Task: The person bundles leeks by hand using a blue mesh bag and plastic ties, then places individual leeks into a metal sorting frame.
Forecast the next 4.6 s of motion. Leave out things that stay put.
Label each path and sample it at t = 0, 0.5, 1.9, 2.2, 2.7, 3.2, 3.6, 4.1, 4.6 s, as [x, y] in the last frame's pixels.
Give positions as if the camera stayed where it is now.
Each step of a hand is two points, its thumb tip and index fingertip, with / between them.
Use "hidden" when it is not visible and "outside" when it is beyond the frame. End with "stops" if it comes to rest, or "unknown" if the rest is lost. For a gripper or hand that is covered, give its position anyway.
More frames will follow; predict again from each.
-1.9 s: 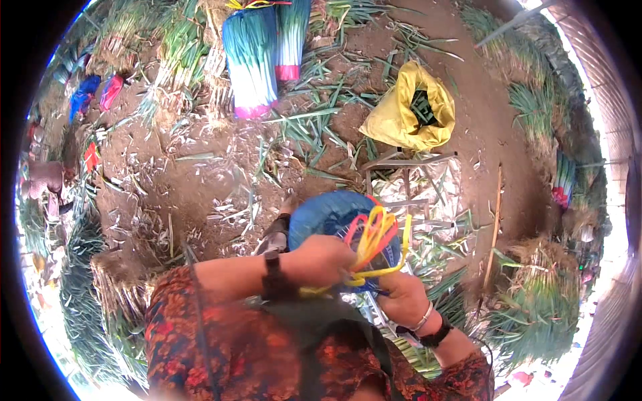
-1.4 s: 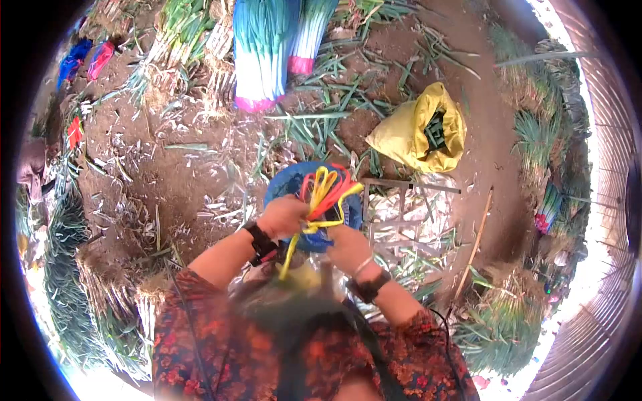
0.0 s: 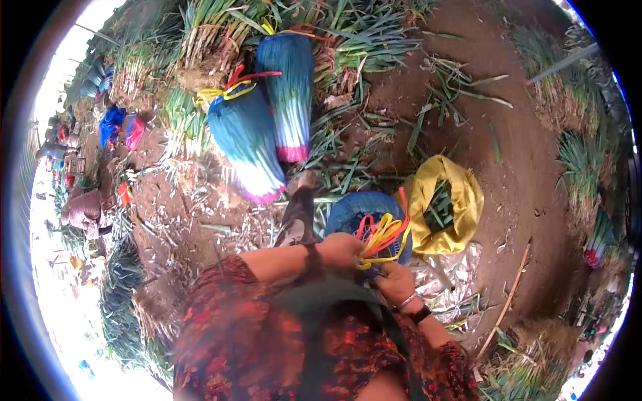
blue mesh bag of leeks: [365, 223] [378, 160] [328, 78] [330, 80] [330, 80] [330, 80] [335, 81] [342, 80] [350, 89]
left hand: [360, 264]/[361, 255] [378, 123]/[381, 121] [286, 48]/[285, 47] [266, 78]/[263, 77] [274, 100]/[273, 102] [332, 98]/[330, 93] [357, 48]/[361, 37] [353, 52]/[354, 41] [344, 63]/[344, 60]
right hand: [376, 275]/[375, 265] [395, 143]/[402, 143] [385, 184]/[388, 190] [372, 240]/[376, 239] [312, 304]/[314, 301] [337, 285]/[337, 286] [381, 230]/[382, 229] [415, 191]/[409, 191] [318, 258]/[317, 254]

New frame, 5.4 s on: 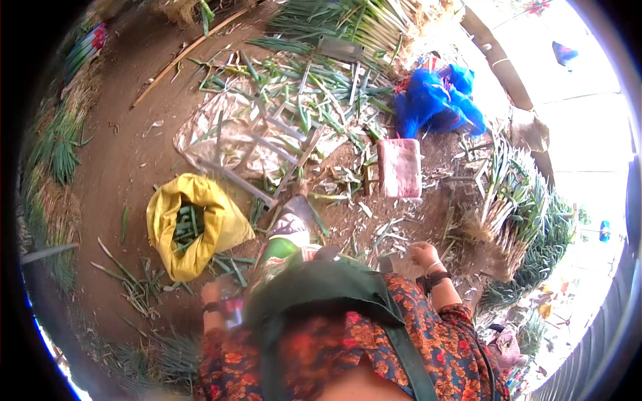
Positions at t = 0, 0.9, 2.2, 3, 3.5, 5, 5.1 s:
left hand: [219, 282]/[220, 286] [269, 169]/[266, 173] [301, 82]/[301, 86] [331, 89]/[330, 93] [382, 73]/[381, 74] [353, 67]/[348, 67] [354, 65]/[349, 65]
right hand: [411, 247]/[410, 245] [443, 151]/[444, 153] [463, 102]/[460, 105] [461, 83]/[457, 83] [389, 75]/[390, 75] [379, 114]/[376, 114] [377, 114]/[374, 115]

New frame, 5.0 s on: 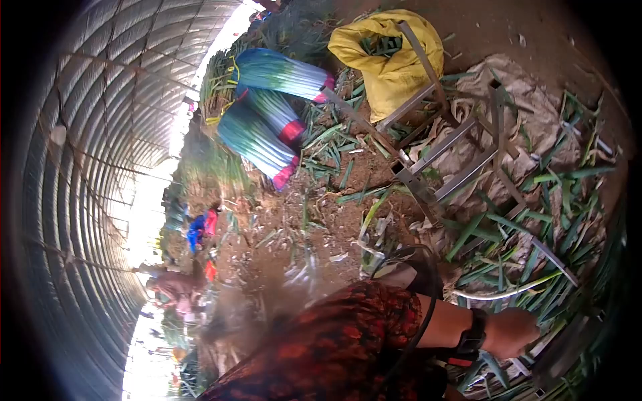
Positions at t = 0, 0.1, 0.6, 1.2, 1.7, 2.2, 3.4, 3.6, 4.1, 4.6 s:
metal sorting frame: [471, 195] [471, 195] [471, 195] [471, 195] [471, 195] [477, 244] [470, 225] [470, 216] [480, 209] [488, 203]
left hand: [516, 350]/[522, 338] [516, 354]/[523, 342] [497, 397]/[501, 392] [388, 260]/[389, 256] [433, 281]/[430, 277] [458, 287]/[451, 284] [437, 231]/[444, 233] [436, 225]/[443, 227] [436, 227]/[441, 232] [461, 217]/[464, 216]
right hand: [432, 356]/[435, 353] [433, 353]/[437, 349] outside outside [557, 377]/[563, 382] [549, 375]/[548, 384] [509, 344]/[512, 348] [516, 340]/[518, 342] [521, 326]/[523, 332] [496, 301]/[498, 302]

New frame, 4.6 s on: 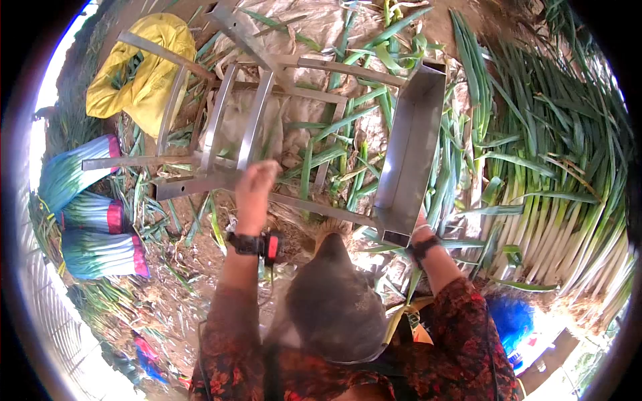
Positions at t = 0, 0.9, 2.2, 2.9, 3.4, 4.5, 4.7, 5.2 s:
metal sorting frame: [291, 130] [349, 140] [337, 128] stops
leek: hidden [472, 143] [590, 272] [362, 344] [283, 154] [331, 186] stops
leek: hidden hidden hidden hidden hidden [593, 241] [589, 235] [541, 259]
left hand: [273, 169]/[276, 164] [329, 151]/[315, 140] [515, 393]/[548, 400] outside [203, 226]/[205, 193] [291, 179]/[296, 173] [290, 181]/[297, 175] [295, 178]/[299, 169]
right hand: [393, 202]/[396, 200] [486, 183]/[489, 178] [492, 383]/[483, 375] outside [416, 229]/[422, 198] [576, 271]/[577, 273] [572, 263]/[575, 267] [516, 266]/[518, 256]

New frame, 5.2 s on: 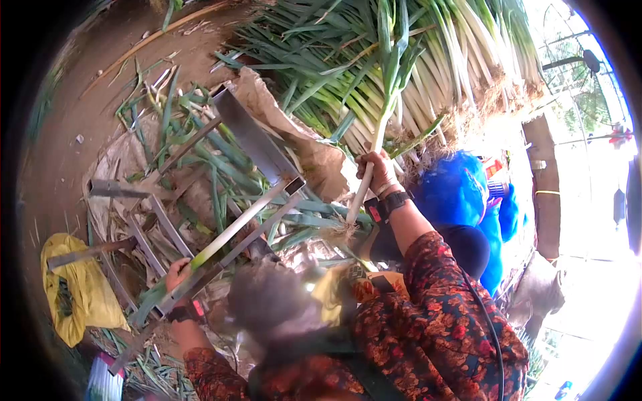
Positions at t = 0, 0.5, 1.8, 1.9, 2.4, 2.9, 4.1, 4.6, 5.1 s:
leek: [216, 246] [203, 256] [213, 251] stops
leek: [382, 125] [133, 216] [209, 242] [209, 241] [207, 242] stops
leek: hidden hidden [392, 51] [391, 51] [339, 96] [147, 144] [201, 236] stops
leek: hidden hidden hidden hidden hidden hidden hidden [393, 70] [315, 68]
left hand: [187, 267]/[186, 259] [190, 264]/[189, 258] [183, 259]/[182, 255] [183, 258]/[182, 254] [184, 257]/[182, 254] [186, 258]/[184, 254] [185, 256]/[178, 248] stops
right hand: [367, 155]/[365, 147] [183, 255]/[167, 232] [391, 96]/[403, 93] [386, 92]/[395, 94] [341, 128]/[340, 129] [202, 216]/[191, 191] [309, 238]/[309, 235] [391, 112]/[400, 115] [335, 132]/[345, 120]

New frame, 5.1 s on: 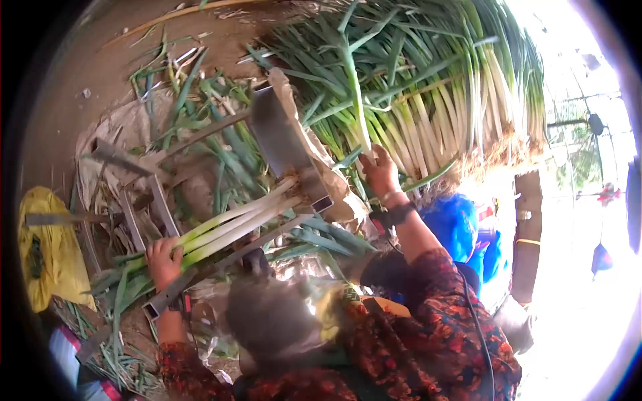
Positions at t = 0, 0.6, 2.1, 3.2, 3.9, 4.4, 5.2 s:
leek: [206, 251] [184, 260] [204, 251] [204, 251] [203, 251] [203, 252] [208, 250]
leek: [355, 90] [118, 256] [196, 226] stops
leek: hidden hidden [418, 111] [310, 104] [180, 218] [187, 218] [189, 217]
left hand: [178, 250]/[173, 240] [176, 247]/[169, 236] [172, 243]/[166, 232] [172, 243]/[166, 232] [172, 241]/[166, 233] [169, 239]/[162, 220] [169, 238]/[162, 220]
right hand: [361, 157]/[370, 147] [162, 255]/[149, 238] [419, 144]/[430, 141] [322, 196]/[324, 168] [218, 209]/[220, 194] [268, 254]/[260, 241] [348, 203]/[352, 202]

